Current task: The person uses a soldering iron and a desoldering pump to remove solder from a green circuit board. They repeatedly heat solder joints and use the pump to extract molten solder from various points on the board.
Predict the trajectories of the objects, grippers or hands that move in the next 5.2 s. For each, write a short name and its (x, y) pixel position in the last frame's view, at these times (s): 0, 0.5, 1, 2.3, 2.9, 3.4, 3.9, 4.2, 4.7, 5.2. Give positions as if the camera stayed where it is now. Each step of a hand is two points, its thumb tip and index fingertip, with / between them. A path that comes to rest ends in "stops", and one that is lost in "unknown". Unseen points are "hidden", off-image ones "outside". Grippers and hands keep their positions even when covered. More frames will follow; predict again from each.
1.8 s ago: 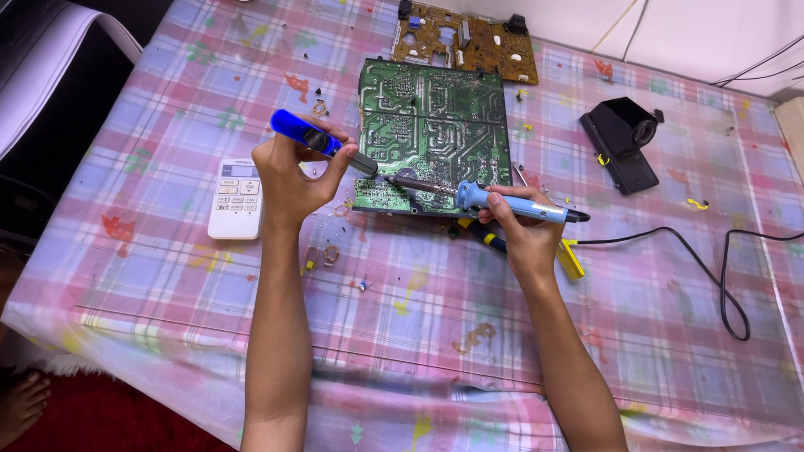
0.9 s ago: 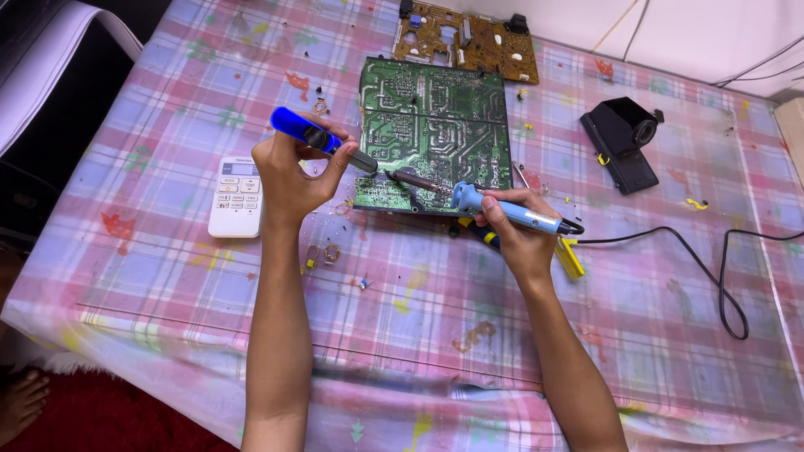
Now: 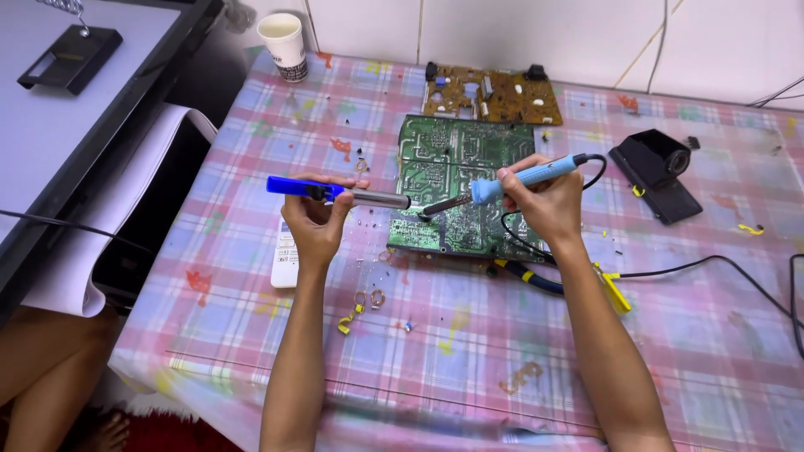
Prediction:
light blue soldering iron: (494, 188) (494, 191) (492, 192) (481, 175) (481, 165) (490, 164) (492, 164) (488, 164) (497, 165) (496, 167)
blue and silver desoldering pump: (339, 193) (352, 200) (355, 202) (356, 203) (353, 202) (352, 201) (350, 201) (347, 201) (353, 200) (354, 200)
left hand: (354, 192)/(333, 182) (370, 200)/(348, 189) (375, 201)/(355, 190) (375, 203)/(354, 192) (370, 202)/(352, 192) stops
right hand: (499, 173)/(502, 176) (500, 171)/(503, 178) (499, 172)/(503, 180) (479, 161)/(485, 162) (481, 153)/(486, 148) (488, 151)/(495, 148) (493, 148)/(499, 149) (496, 147)/(502, 151) (497, 147)/(505, 158) (499, 147)/(505, 159)

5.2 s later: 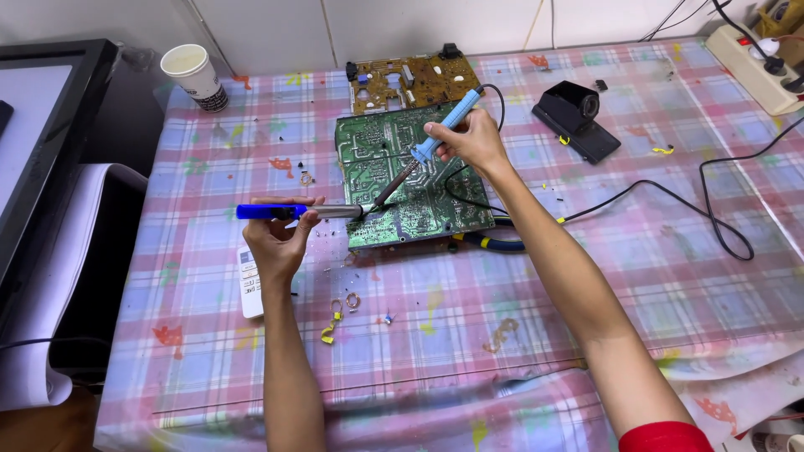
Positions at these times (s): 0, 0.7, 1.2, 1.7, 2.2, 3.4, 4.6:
light blue soldering iron: (428, 147) (451, 154) (464, 153) (456, 163) (449, 166) (442, 160) (441, 160)
blue and silver desoldering pump: (300, 212) (310, 213) (347, 177) (260, 214) (261, 231) (284, 204) (294, 201)
left hand: (315, 209)/(291, 202) (331, 213)/(308, 206) (364, 179)/(344, 165) (222, 210)/(242, 196) (195, 237)/(254, 242) (293, 195)/(272, 176) (307, 198)/(283, 189)
right hand: (425, 128)/(435, 138) (454, 133)/(458, 143) (474, 132)/(476, 142) (462, 142)/(462, 154) (456, 145)/(457, 156) (445, 136)/(446, 146) (446, 134)/(448, 144)

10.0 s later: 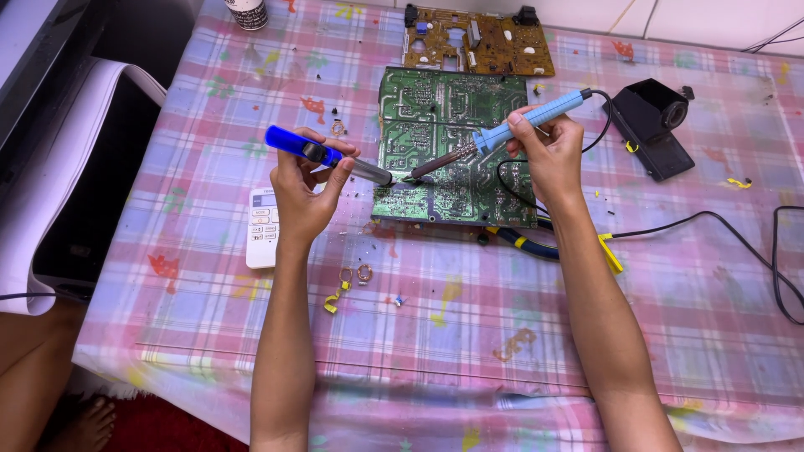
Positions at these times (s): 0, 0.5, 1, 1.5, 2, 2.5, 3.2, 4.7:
light blue soldering iron: (495, 136) (475, 139) (450, 128) (437, 124) (428, 120) (425, 124) (423, 126) (434, 123)
right hand: (513, 114)/(515, 115) (484, 116)/(495, 119) (448, 106)/(465, 102) (435, 112)/(442, 99) (422, 117)/(428, 97) (422, 124)/(425, 100) (419, 125)/(421, 103) (434, 111)/(440, 99)

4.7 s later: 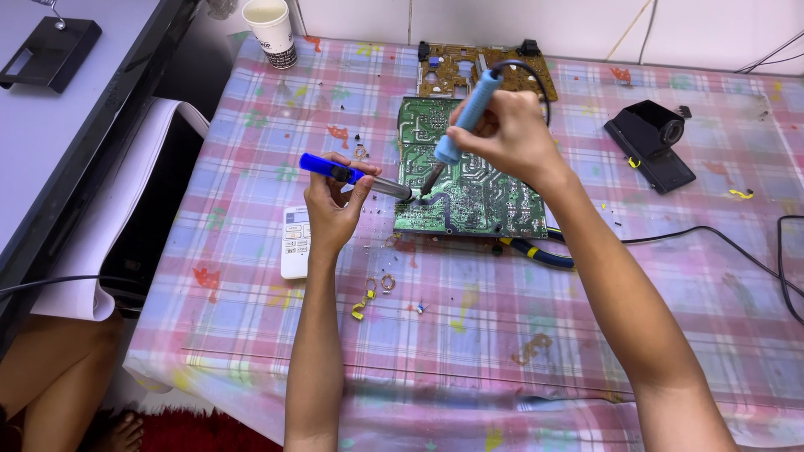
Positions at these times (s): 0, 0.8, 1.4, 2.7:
light blue soldering iron: (451, 144) (509, 179) (539, 170) (500, 178)
blue and silver desoldering pump: (356, 177) (364, 178) (426, 186) (353, 177)
left hand: (369, 176)/(347, 163) (379, 177)/(358, 165) (441, 190)/(431, 179) (371, 169)/(351, 162)
right hand: (451, 134)/(456, 124) (523, 166)/(524, 164) (559, 159)/(561, 158) (508, 171)/(514, 166)

